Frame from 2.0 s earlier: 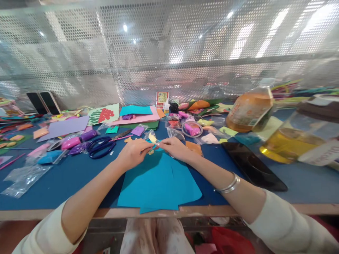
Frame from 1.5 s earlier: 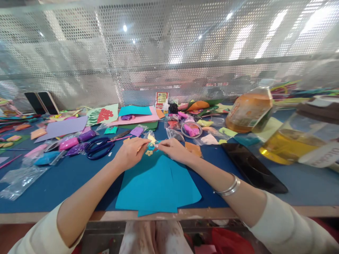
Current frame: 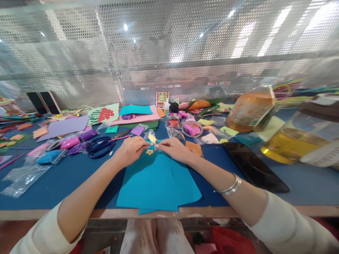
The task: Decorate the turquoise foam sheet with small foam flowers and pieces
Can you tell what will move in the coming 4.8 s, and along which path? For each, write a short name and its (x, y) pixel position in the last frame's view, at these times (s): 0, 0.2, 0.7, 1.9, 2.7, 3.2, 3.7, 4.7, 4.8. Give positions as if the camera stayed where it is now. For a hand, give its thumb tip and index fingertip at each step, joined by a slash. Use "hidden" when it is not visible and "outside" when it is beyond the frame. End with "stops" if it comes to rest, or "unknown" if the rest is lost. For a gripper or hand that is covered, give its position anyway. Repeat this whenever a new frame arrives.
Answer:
left hand: (148, 146)/(151, 146) (150, 149)/(147, 151) (150, 148)/(149, 148) (148, 146)/(148, 146) (149, 150)/(150, 150) (147, 151)/(153, 150) (139, 160)/(149, 153) (144, 161)/(148, 155) (144, 162)/(146, 157)

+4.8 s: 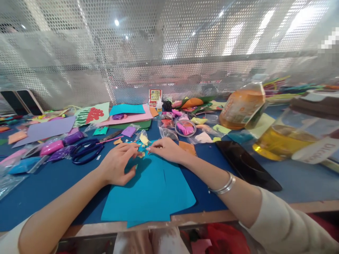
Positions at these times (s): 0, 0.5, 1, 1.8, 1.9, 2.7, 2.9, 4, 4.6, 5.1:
left hand: (134, 166)/(136, 161) (138, 168)/(140, 160) (140, 158)/(141, 154) (131, 144)/(129, 145) (129, 143)/(127, 145) (130, 143)/(130, 143) (134, 149)/(128, 151) (129, 143)/(127, 152) (141, 155)/(141, 153) (136, 149)/(138, 149)
right hand: (149, 148)/(151, 156) (149, 148)/(152, 156) (146, 148)/(152, 157) (151, 140)/(148, 146) (153, 138)/(150, 144) (157, 131)/(154, 138) (156, 137)/(154, 142) (148, 144)/(146, 141) (138, 154)/(135, 160) (140, 149)/(141, 157)

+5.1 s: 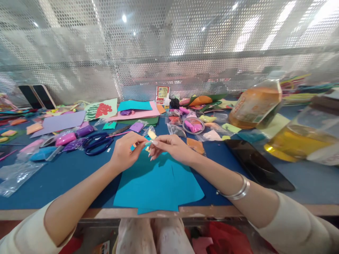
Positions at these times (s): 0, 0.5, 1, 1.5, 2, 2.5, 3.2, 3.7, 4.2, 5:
small red printed packet: (163, 93) (163, 93) (163, 93) (163, 93) (163, 93) (163, 93) (163, 93) (162, 94) (165, 92) (160, 121)
left hand: (147, 142)/(149, 143) (151, 146)/(155, 143) (142, 137)/(145, 139) (150, 147)/(155, 145) (144, 139)/(147, 139) (146, 140)/(147, 145) (138, 137)/(136, 147) (144, 140)/(149, 143) (135, 142)/(146, 142) (156, 131)/(157, 128)
right hand: (153, 142)/(152, 150) (148, 154)/(142, 152) (147, 147)/(144, 155) (145, 154)/(145, 160) (152, 135)/(148, 152) (145, 153)/(141, 158) (166, 120)/(160, 118) (168, 95)/(171, 96) (167, 93)/(171, 93) (163, 127)/(165, 124)

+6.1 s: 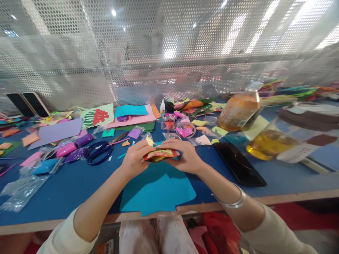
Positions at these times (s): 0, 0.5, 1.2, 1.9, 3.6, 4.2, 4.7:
small red printed packet: (160, 155) (161, 147) (164, 159) (172, 157) (179, 161) (159, 94) (157, 98)
left hand: (149, 153)/(157, 152) (156, 155)/(161, 151) (154, 158)/(158, 161) (159, 162)/(162, 159) (164, 183)/(154, 147) (154, 148)/(150, 148) (143, 146)/(146, 142)
right hand: (166, 156)/(158, 150) (163, 154)/(161, 149) (167, 160)/(164, 161) (167, 164)/(167, 165) (184, 152)/(181, 152) (164, 93)/(165, 95) unknown

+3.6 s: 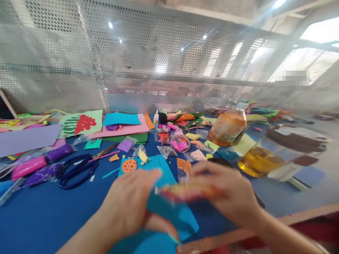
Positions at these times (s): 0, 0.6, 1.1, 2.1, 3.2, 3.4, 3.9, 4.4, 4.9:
small red printed packet: (188, 192) (153, 104) (151, 107) stops
left hand: (167, 223)/(153, 168) (151, 169)/(145, 166) (137, 165)/(141, 159) (146, 162)/(146, 152) (150, 169)/(153, 166) (154, 175)/(156, 170) (152, 174)/(151, 181) (150, 169)/(146, 178) (154, 172)/(157, 171)
right hand: (192, 179)/(188, 178) (158, 103)/(159, 105) unknown

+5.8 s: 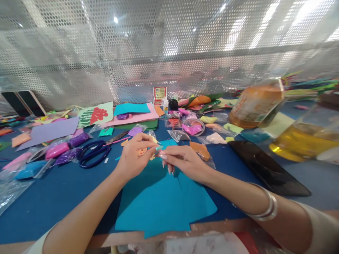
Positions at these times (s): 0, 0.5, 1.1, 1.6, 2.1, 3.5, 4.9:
left hand: (158, 146)/(160, 147) (161, 150)/(163, 151) (162, 151)/(165, 151) (159, 147)/(161, 142) (155, 143)/(156, 145) (168, 169)/(171, 154) (165, 156)/(163, 150)
right hand: (160, 156)/(162, 166) (159, 157)/(164, 167) (158, 161)/(160, 167) (161, 159)/(157, 158) (160, 153)/(163, 168) (157, 164)/(157, 174) (159, 161)/(152, 160)

